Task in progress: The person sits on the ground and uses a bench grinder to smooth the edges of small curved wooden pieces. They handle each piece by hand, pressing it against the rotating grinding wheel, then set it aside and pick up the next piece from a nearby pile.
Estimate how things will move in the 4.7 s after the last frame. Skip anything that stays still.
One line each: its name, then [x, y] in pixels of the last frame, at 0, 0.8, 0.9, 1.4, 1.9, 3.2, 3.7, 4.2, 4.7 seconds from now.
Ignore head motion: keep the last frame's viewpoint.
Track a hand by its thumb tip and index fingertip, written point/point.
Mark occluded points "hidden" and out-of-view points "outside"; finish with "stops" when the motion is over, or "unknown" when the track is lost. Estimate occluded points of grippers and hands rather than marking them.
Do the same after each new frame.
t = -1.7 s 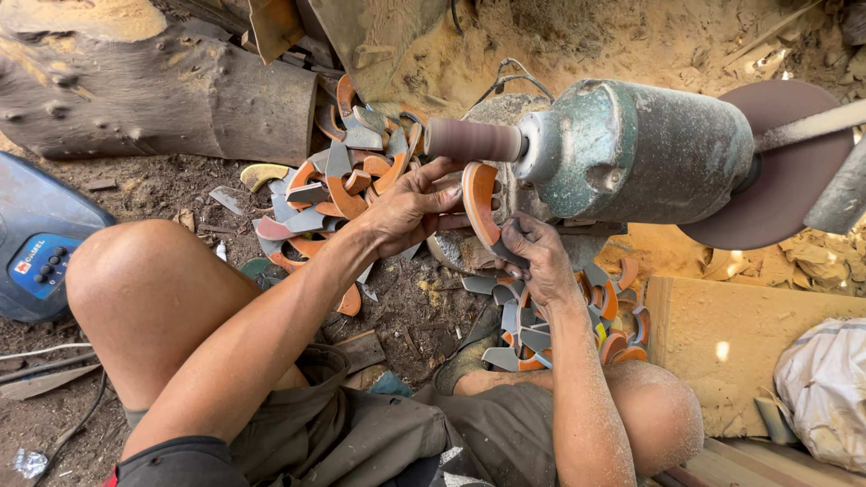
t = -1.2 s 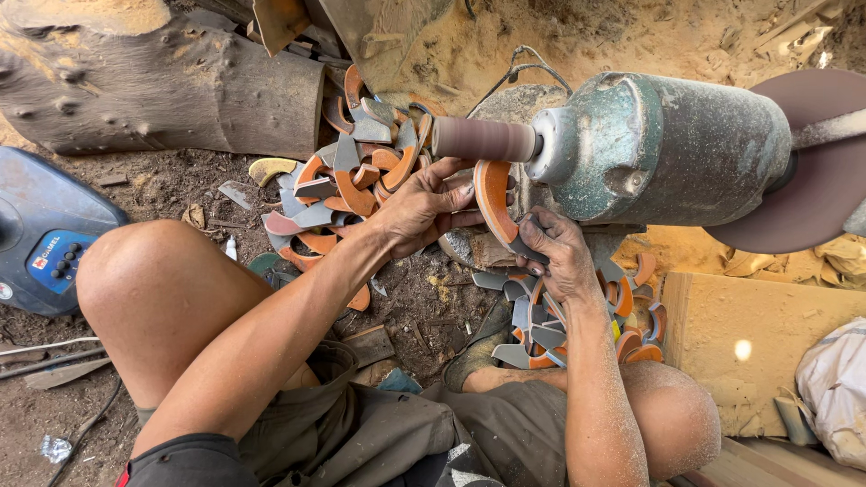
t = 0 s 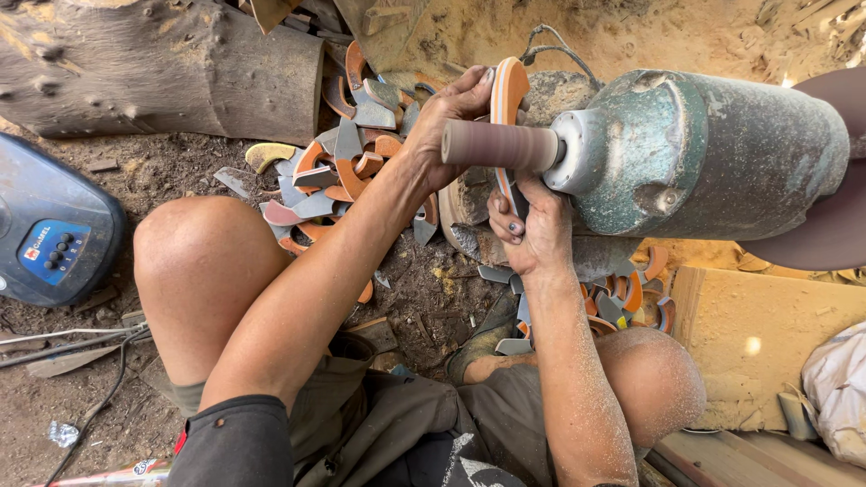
curved orange and grey wooden piece: [502, 135] [503, 227] [503, 232] [497, 229] [499, 210] [491, 220] [497, 239] [480, 227] [476, 213]
left hand: [489, 84]/[495, 67] [478, 185]/[494, 158] [478, 199]/[497, 167] [480, 192]/[502, 166] [488, 156]/[501, 142] [479, 185]/[492, 153] [479, 205]/[477, 174] [471, 171]/[492, 159] [474, 158]/[492, 160]
right hand: [522, 162]/[506, 174] [532, 235]/[519, 247] [534, 241]/[521, 251] [522, 242]/[506, 239] [522, 216]/[497, 238] [509, 240]/[486, 257] [530, 251]/[493, 227] [499, 205]/[469, 221] [498, 179]/[472, 200]

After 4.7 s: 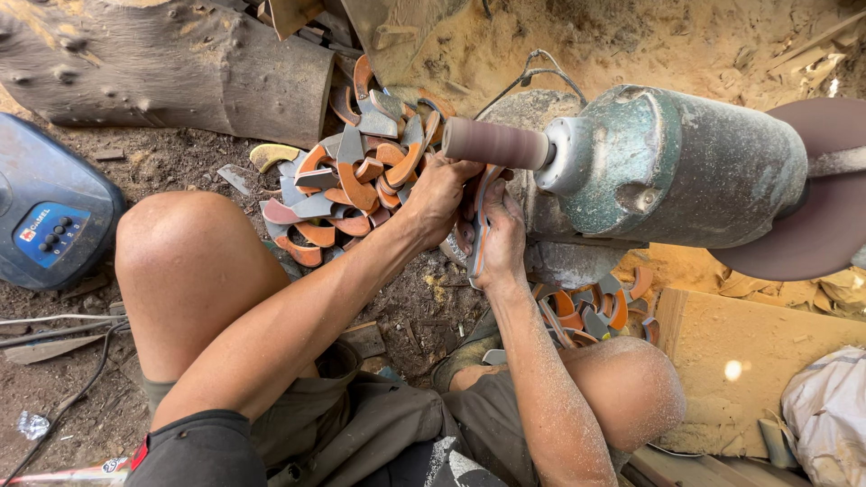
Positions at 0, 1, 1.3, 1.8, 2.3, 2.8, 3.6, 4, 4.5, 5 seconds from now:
curved orange and grey wooden piece: [480, 214] [482, 233] [470, 192] [515, 125] [517, 121] [508, 126] [495, 154] [491, 198] [493, 165] [494, 174]
left hand: [481, 163]/[498, 166] [481, 181]/[498, 162] [461, 155]/[474, 145] [493, 144]/[501, 127] [497, 140]/[503, 119] [488, 160]/[500, 161] [486, 144]/[485, 134] [479, 178]/[490, 170] [484, 152]/[498, 144] [482, 161]/[494, 155]
right hand: [504, 181]/[477, 201] [506, 214]/[472, 232] [451, 222]/[455, 231] [476, 180]/[476, 196] [478, 171]/[474, 173] [474, 201]/[478, 213] [480, 195]/[502, 177] [488, 230]/[500, 233] [494, 197]/[503, 200] [498, 212]/[506, 211]

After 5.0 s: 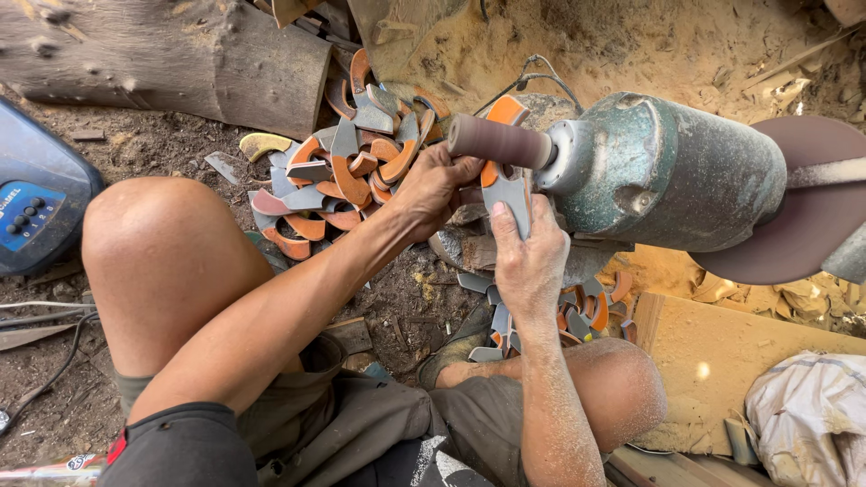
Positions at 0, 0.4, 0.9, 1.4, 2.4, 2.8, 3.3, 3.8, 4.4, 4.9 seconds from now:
curved orange and grey wooden piece: [497, 169] [486, 203] [501, 154] [501, 157] [471, 195] [480, 179] [495, 136] [494, 200] [499, 147] [493, 177]
left hand: [484, 157]/[496, 151] [471, 189]/[483, 182] [489, 143]/[493, 142] [490, 141]/[496, 136] [456, 126]/[472, 140] [467, 97]/[483, 98] [482, 57]/[504, 50] [490, 117]/[516, 135] [476, 70]/[495, 66] [486, 87]/[500, 92]
right hand: [501, 206]/[507, 206] [510, 235]/[506, 235] [503, 195]/[500, 192] [504, 196]/[501, 194] [487, 232]/[482, 227] [497, 201]/[474, 191] [509, 173]/[490, 163] [499, 222]/[479, 215] [515, 180]/[497, 177] [497, 202]/[478, 196]

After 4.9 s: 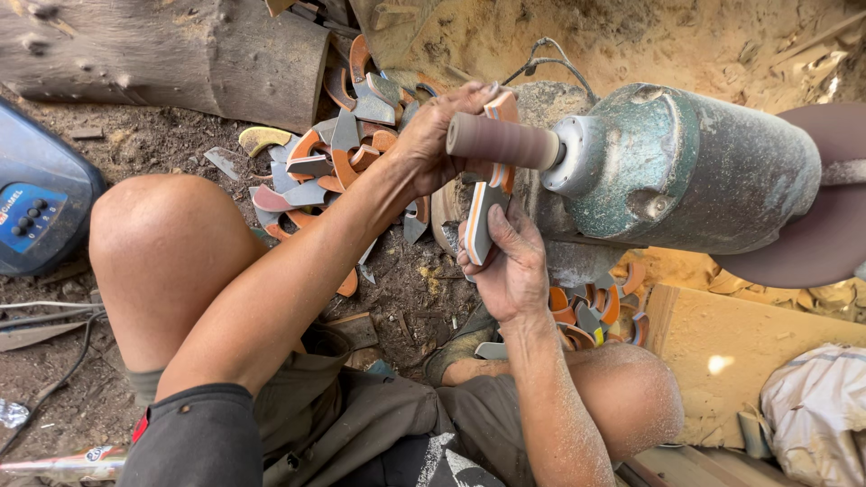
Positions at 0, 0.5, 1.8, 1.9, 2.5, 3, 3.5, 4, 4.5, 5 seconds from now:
curved orange and grey wooden piece: [497, 180] [499, 221] [480, 224] [469, 211] [524, 118] [527, 111] [522, 116] [503, 133] [505, 120] [510, 124]
left hand: [488, 84]/[503, 88] [493, 145]/[517, 158] [482, 170]/[498, 157] [477, 149]/[490, 141] [489, 142]/[499, 139] [498, 128]/[511, 121] [489, 144]/[495, 143] [493, 160]/[500, 162] [505, 138]/[510, 124] [496, 161]/[503, 155]
right hand: [501, 208]/[481, 201] [492, 251]/[476, 243] [508, 217]/[463, 237] [501, 221]/[461, 241] [468, 177]/[479, 197] [468, 163]/[476, 172] [464, 176]/[474, 196] [481, 193]/[493, 169] [491, 181]/[502, 184] [493, 197]/[502, 185]

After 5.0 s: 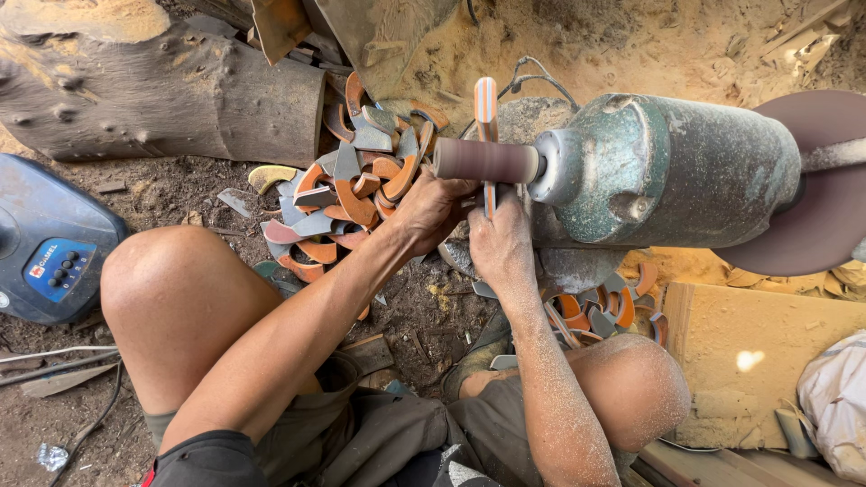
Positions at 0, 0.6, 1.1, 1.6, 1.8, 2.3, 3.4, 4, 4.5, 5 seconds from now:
curved orange and grey wooden piece: [489, 142] [496, 257] [467, 230] [481, 195] [482, 192] [484, 190] [483, 191] [481, 232] [484, 197] [486, 187]
left hand: [479, 178]/[486, 172] [460, 230]/[474, 220] [456, 190]/[465, 169] [476, 165]/[475, 136] [477, 162]/[477, 135] [476, 161]/[476, 132] [472, 149]/[481, 122] [473, 197]/[482, 168] [474, 165]/[487, 153] [481, 162]/[487, 133]
right hand: [480, 213]/[489, 200] [520, 232]/[484, 242] [441, 237]/[442, 244] [454, 203]/[457, 217] [456, 204]/[457, 214] [460, 206]/[461, 219] [457, 199]/[461, 220] [457, 246]/[458, 275] [469, 214]/[475, 231] [473, 215]/[478, 233]

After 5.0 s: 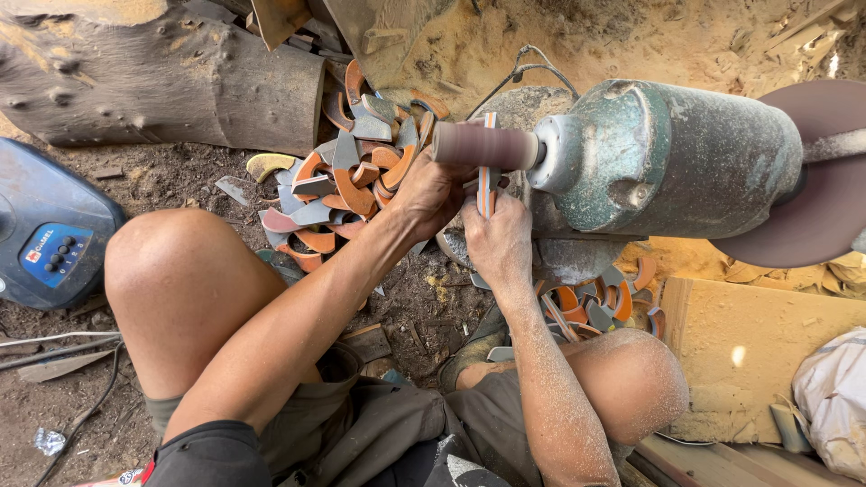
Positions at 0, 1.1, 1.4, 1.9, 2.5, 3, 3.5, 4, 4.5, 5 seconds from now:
curved orange and grey wooden piece: [486, 179] [475, 196] [476, 222] [473, 237] [479, 194] [480, 185] [475, 226] [472, 243] [490, 191] [491, 215]
left hand: [481, 153]/[487, 124] [471, 136]/[477, 115] [472, 168]/[480, 159] [459, 172]/[470, 161] [467, 149]/[476, 138] [458, 124]/[477, 119] [475, 173]/[490, 165] [466, 187]/[486, 169] [483, 144]/[496, 150] [482, 159]/[494, 156]
right hand: [472, 207]/[477, 225] [456, 186]/[458, 187] [455, 218]/[452, 220] [483, 215]/[468, 210] [492, 172]/[470, 182] [494, 167]/[472, 176] [487, 206]/[466, 214] [492, 220]/[470, 230] [501, 170]/[485, 175] [506, 186]/[488, 190]

